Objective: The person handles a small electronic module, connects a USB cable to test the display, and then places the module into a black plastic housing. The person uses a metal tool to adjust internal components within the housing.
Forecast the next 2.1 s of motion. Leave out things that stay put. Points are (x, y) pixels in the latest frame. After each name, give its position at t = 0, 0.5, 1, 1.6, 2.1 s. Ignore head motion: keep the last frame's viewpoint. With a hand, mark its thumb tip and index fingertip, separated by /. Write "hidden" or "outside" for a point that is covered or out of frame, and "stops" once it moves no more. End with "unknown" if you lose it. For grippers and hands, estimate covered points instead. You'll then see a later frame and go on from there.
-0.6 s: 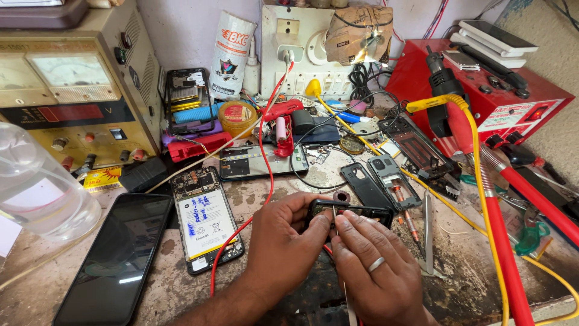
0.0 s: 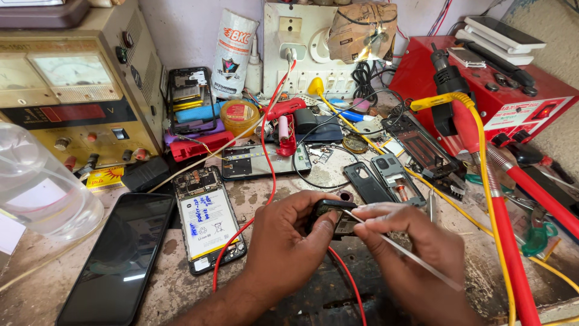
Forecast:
small black phone housing: (348, 220) (354, 231) (349, 226) (354, 230) (347, 216)
metal tweezers: (403, 249) (412, 237) (382, 268) (408, 239) (401, 224)
left hand: (332, 218)/(339, 206) (337, 222)/(346, 211) (334, 219)/(342, 210) (345, 226)/(341, 195) (339, 221)/(333, 176)
right hand: (360, 233)/(367, 228) (370, 231)/(381, 225) (356, 241)/(368, 241) (356, 218)/(352, 206) (348, 205)/(342, 195)

